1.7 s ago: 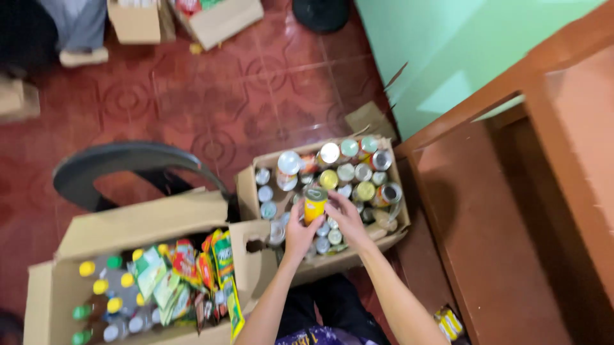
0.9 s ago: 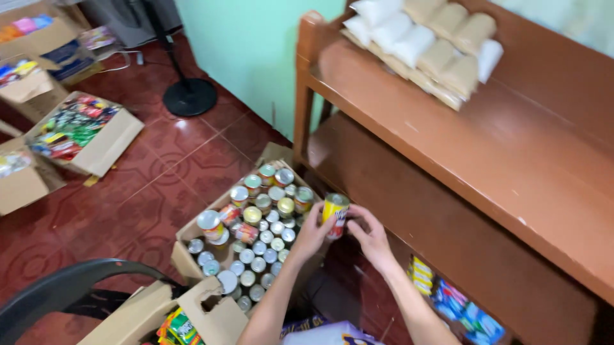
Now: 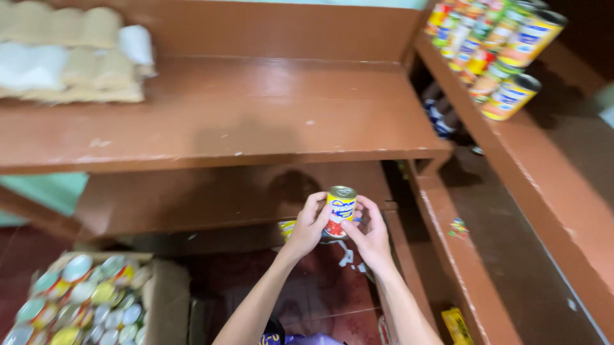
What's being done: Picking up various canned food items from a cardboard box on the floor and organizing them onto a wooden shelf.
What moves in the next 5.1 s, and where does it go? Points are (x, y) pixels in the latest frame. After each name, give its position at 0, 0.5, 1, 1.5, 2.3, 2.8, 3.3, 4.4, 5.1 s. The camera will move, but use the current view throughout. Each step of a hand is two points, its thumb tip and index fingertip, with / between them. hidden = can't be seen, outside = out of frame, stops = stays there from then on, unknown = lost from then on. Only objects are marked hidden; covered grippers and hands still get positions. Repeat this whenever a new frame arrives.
yellow Argentina corned beef can: (339, 212) (459, 160) (500, 108) (537, 82) (539, 80) (535, 85) stops
left hand: (329, 207)/(330, 196) (447, 147)/(453, 137) (490, 90)/(500, 80) (484, 87)/(497, 68) (477, 106)/(499, 78) (476, 99)/(490, 63) (477, 102)/(491, 62) (472, 102)/(485, 60) (424, 151)/(434, 116)
right hand: (343, 223)/(354, 198) (450, 170)/(479, 157) (471, 118)/(529, 99) (503, 89)/(563, 74) (508, 84)/(555, 77) (501, 92)/(537, 88) (503, 93)/(535, 91) (492, 96)/(537, 92) (439, 163)/(458, 159)

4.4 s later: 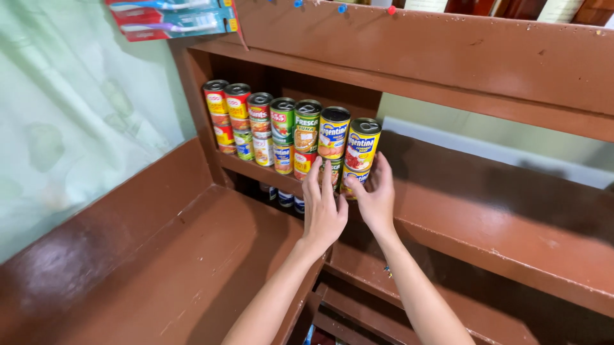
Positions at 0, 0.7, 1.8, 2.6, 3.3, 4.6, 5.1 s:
left hand: (341, 194)/(325, 161) (355, 278)/(340, 248) outside outside outside outside outside
right hand: (349, 177)/(374, 152) (375, 274)/(384, 257) outside outside outside outside outside

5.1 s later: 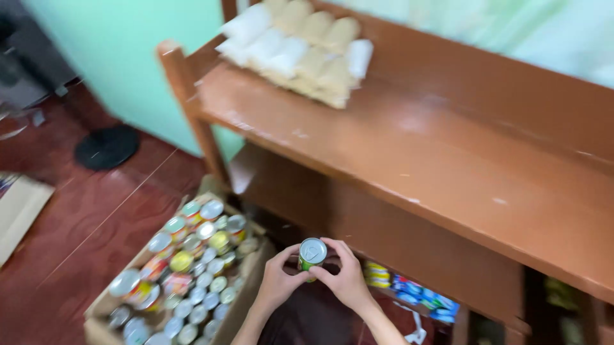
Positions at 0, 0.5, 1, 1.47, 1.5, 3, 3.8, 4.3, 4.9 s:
green Fresca tuna can: (312, 258) (513, 313) outside outside outside outside outside outside outside
left hand: (312, 272)/(307, 246) (517, 333)/(517, 295) outside outside outside outside outside outside (613, 330)/outside
right hand: (312, 271)/(319, 243) (520, 326)/(535, 299) outside outside outside outside outside outside (597, 330)/outside

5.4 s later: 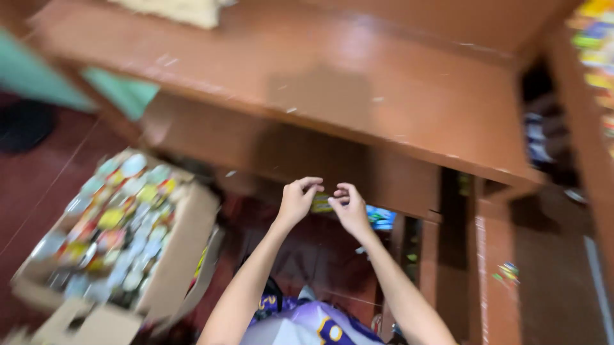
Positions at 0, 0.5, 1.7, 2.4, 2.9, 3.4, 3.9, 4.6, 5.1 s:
yellow Argentina corned beef can: hidden hidden (146, 243) (152, 240) (148, 233) (137, 233) (128, 209) (207, 183) (304, 186)
left hand: (315, 185)/(319, 179) (194, 229)/(197, 220) (155, 255)/(143, 249) (152, 252)/(140, 240) (156, 251)/(144, 236) (136, 243)/(145, 237) (123, 220)/(138, 214) (196, 186)/(210, 180) (298, 201)/(301, 177)
right hand: (330, 199)/(339, 185) (221, 225)/(224, 210) (154, 243)/(152, 239) (154, 249)/(156, 233) (151, 237)/(154, 223) (129, 223)/(131, 217) (136, 199)/(134, 196) (219, 184)/(218, 174) (318, 194)/(324, 180)

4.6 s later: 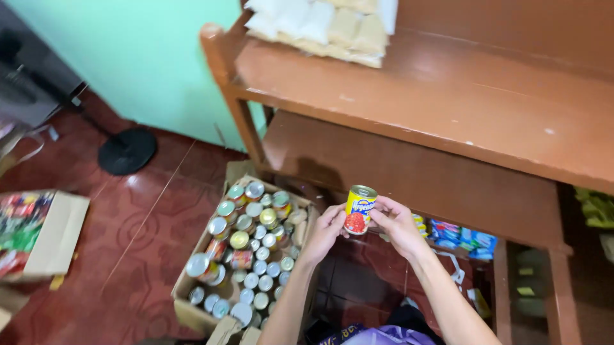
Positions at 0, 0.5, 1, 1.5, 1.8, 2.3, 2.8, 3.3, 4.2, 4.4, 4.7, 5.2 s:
yellow Argentina corned beef can: (359, 210) (499, 212) outside outside outside outside outside outside outside stops
left hand: (343, 213)/(352, 205) (490, 231)/(483, 202) outside outside outside outside outside outside outside outside outside outside
right hand: (372, 210)/(366, 198) (500, 220)/(501, 203) outside outside outside outside outside outside outside outside outside outside

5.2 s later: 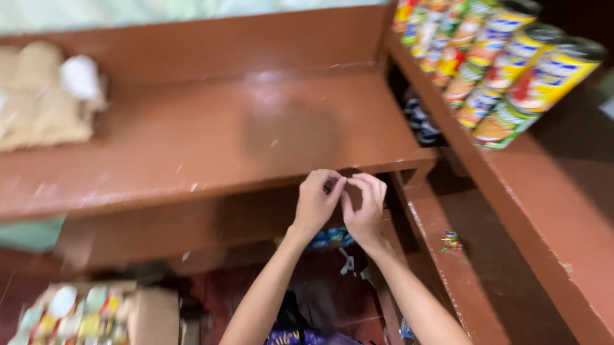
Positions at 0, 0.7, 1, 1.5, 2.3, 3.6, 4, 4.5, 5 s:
left hand: (344, 180)/(339, 179) (138, 295)/(133, 288) outside outside outside outside outside outside outside
right hand: (345, 192)/(352, 180) (165, 283)/(158, 271) (121, 331)/(117, 324) outside outside outside outside outside outside

